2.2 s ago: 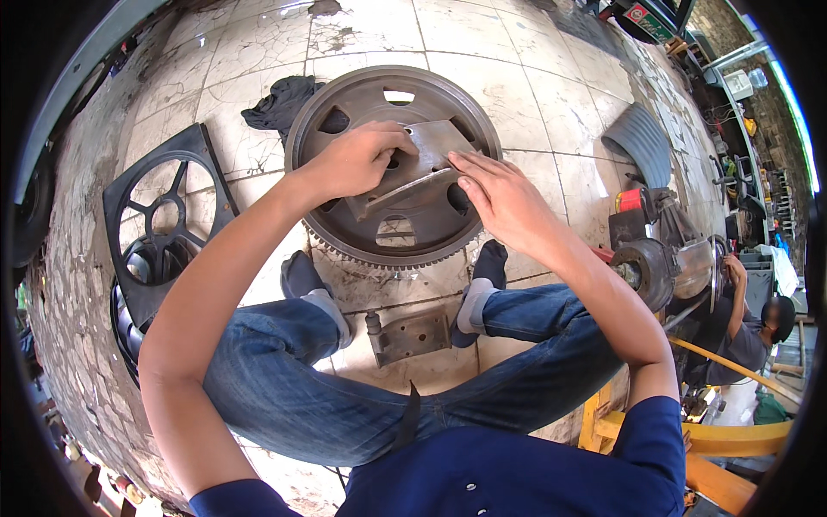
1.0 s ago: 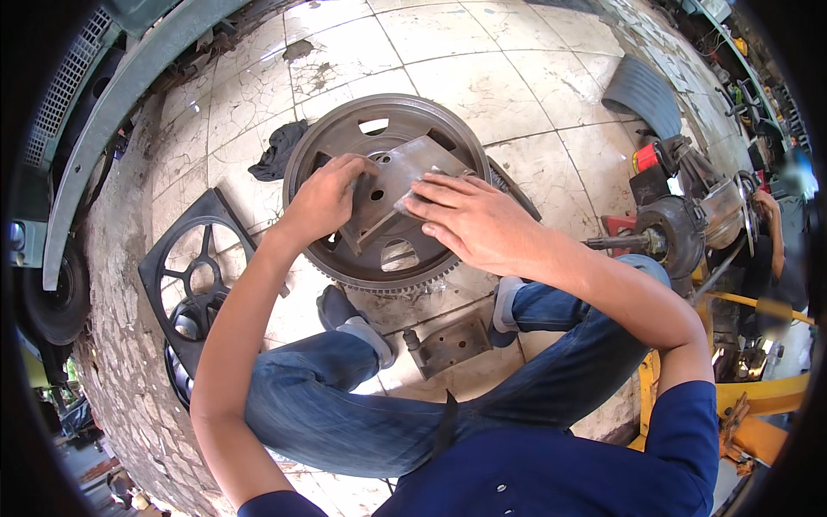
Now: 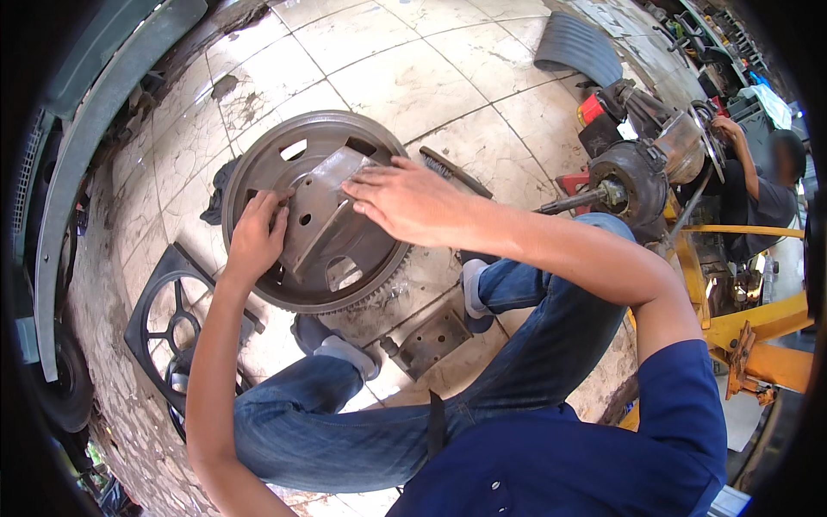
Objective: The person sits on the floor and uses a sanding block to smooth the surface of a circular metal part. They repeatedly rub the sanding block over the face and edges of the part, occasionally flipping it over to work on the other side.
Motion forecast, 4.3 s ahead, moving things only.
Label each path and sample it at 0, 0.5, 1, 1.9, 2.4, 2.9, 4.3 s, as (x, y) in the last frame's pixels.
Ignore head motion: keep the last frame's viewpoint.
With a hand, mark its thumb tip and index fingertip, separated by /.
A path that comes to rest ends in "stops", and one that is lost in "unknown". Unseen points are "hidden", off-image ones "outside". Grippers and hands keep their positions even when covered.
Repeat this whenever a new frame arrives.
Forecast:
piece of sandpaper, grey and red: (355, 184) (362, 174) (352, 187) (339, 190) (343, 203) (321, 240) (369, 220)
left hand: (283, 213)/(287, 196) (282, 210)/(287, 197) (283, 208)/(286, 198) (283, 206)/(287, 196) (282, 214)/(284, 203) (283, 220)/(287, 202) (349, 212)/(348, 192)
right hand: (358, 210)/(351, 189) (366, 200)/(358, 182) (365, 211)/(354, 183) (353, 218)/(327, 195) (352, 240)/(330, 208) (355, 271)/(325, 248) (405, 194)/(367, 191)

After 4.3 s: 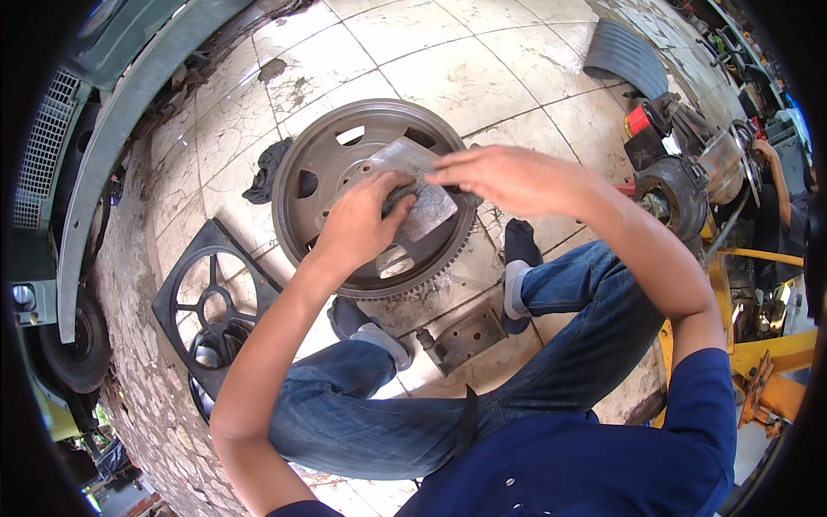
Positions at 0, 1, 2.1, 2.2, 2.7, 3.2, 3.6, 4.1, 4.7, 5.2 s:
piece of sandpaper, grey and red: (428, 209) (422, 206) (404, 223) (414, 218) (384, 236) (396, 226) (397, 225) (405, 216) (413, 204) (420, 203)
left hand: (409, 200)/(409, 181) (409, 209)/(417, 182) (391, 226)/(401, 199) (403, 217)/(411, 192) (367, 236)/(384, 207) (383, 224)/(394, 197) (386, 221)/(398, 194) (394, 212)/(405, 189) (396, 202)/(415, 183) (397, 204)/(423, 181)
right hand: (466, 187)/(428, 181) (452, 204)/(435, 175) (448, 219)/(431, 184) (448, 216)/(429, 186) (453, 209)/(435, 182) (455, 204)/(435, 178) (458, 202)/(440, 179) (458, 202)/(438, 181) (458, 208)/(437, 180) (474, 217)/(445, 173)

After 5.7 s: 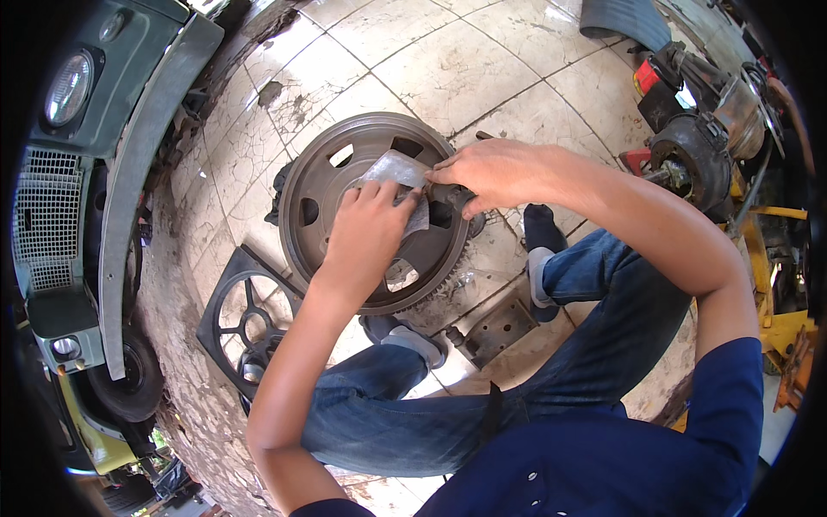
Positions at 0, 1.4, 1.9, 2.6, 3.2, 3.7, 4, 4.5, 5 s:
piece of sandpaper, grey and red: (415, 213) (403, 228) (353, 196) (388, 184) (376, 185) (407, 205) (415, 206) (418, 211) (408, 224)
left hand: (395, 216)/(419, 191) (391, 223)/(400, 200) (337, 196)/(331, 164) (380, 195)/(375, 174) (383, 201)/(361, 179) (406, 223)/(392, 185) (423, 228)/(411, 177) (408, 230)/(413, 181) (398, 248)/(407, 199)
right hand: (475, 215)/(438, 175) (477, 210)/(440, 169) (410, 217)/(379, 151) (407, 214)/(372, 141) (409, 218)/(367, 143) (427, 188)/(400, 156) (432, 194)/(406, 167) (449, 202)/(431, 168) (483, 210)/(447, 165)

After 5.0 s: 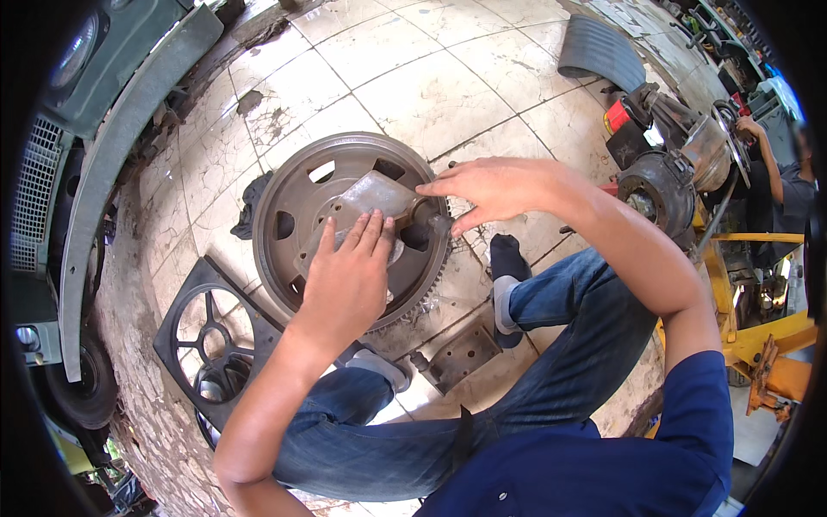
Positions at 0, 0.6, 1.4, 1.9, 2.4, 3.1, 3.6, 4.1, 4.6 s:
piece of sandpaper, grey and red: (385, 246) (377, 246) (386, 240) (399, 230) (396, 235) (402, 242) (400, 241) (406, 234) (408, 230)
left hand: (373, 269)/(386, 220) (368, 270)/(382, 221) (382, 280)/(398, 220) (372, 249)/(398, 223) (365, 254)/(395, 228) (372, 255)/(404, 233) (363, 255)/(403, 227) (371, 246)/(404, 221) (372, 243)/(401, 218)
right hand: (458, 236)/(424, 190) (460, 233)/(420, 192) (451, 237)/(415, 197) (451, 238)/(411, 197) (455, 237)/(415, 193) (455, 237)/(416, 192) (451, 242)/(418, 185) (463, 233)/(452, 204) (464, 232)/(450, 197)

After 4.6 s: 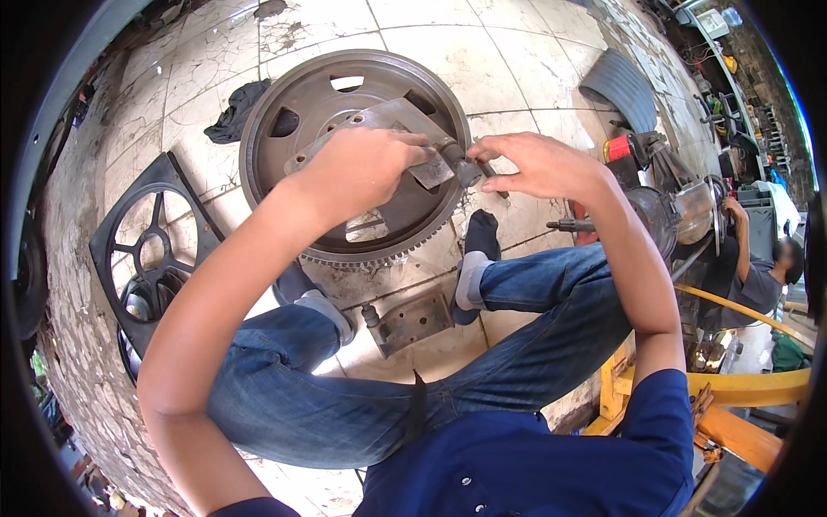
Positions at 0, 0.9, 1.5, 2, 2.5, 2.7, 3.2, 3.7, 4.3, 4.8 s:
piece of sandpaper, grey and red: (430, 167) (422, 169) (422, 174) (423, 161) (418, 125) (432, 131) (398, 176) (399, 164) (389, 180) (397, 162)
left hand: (388, 168)/(426, 153) (369, 174)/(413, 155) (375, 175)/(419, 158) (374, 173)/(405, 157) (399, 134)/(409, 128) (418, 138)/(432, 124) (340, 142)/(356, 123) (328, 138)/(351, 120) stops
right hand: (480, 189)/(473, 153) (456, 183)/(492, 184) (463, 189)/(492, 178) (473, 140)/(459, 123) (451, 142)/(438, 84) (448, 150)/(434, 121) (435, 176)/(384, 153) (437, 175)/(391, 146) (428, 180)/(389, 153) (431, 175)/(398, 143)

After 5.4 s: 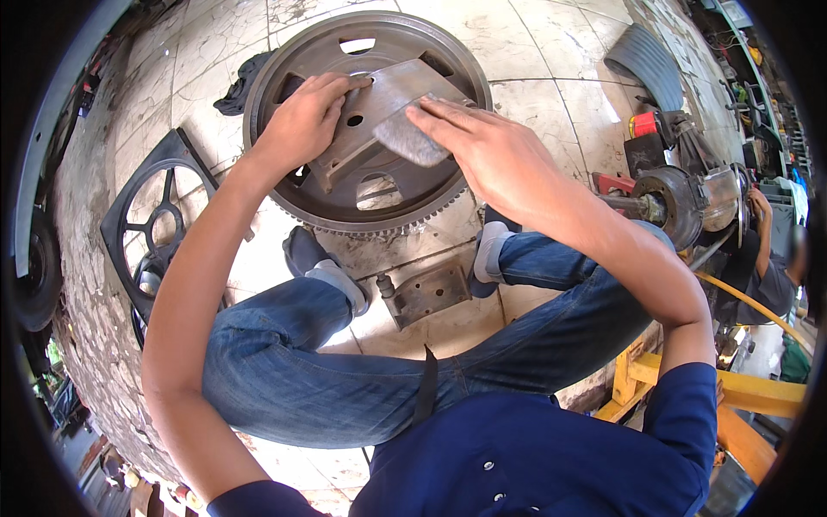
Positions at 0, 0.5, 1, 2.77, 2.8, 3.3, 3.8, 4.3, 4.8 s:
piece of sandpaper, grey and red: (411, 136) (413, 128) (408, 121) (402, 91) (401, 90) (407, 77) (411, 73) (407, 73) (449, 21)
dark rusty metal bracket with holes: (426, 292) (426, 292) (426, 292) (415, 297) (414, 297) (410, 289) (392, 287) (395, 284) (438, 271)
left hand: (335, 99)/(361, 79) (339, 94)/(361, 76) (334, 93)/(358, 74) (385, 305)/(376, 293) (384, 304)/(377, 293) (384, 304)/(375, 299) (383, 318)/(369, 306) (377, 321)/(357, 309) (446, 353)/(340, 334)
right hand: (460, 141)/(410, 106) (458, 138)/(416, 105) (456, 134)/(418, 104) (443, 116)/(401, 105) (444, 116)/(403, 105) (450, 96)/(415, 87) (459, 99)/(426, 86) (450, 97)/(430, 94) (483, 41)/(454, 28)

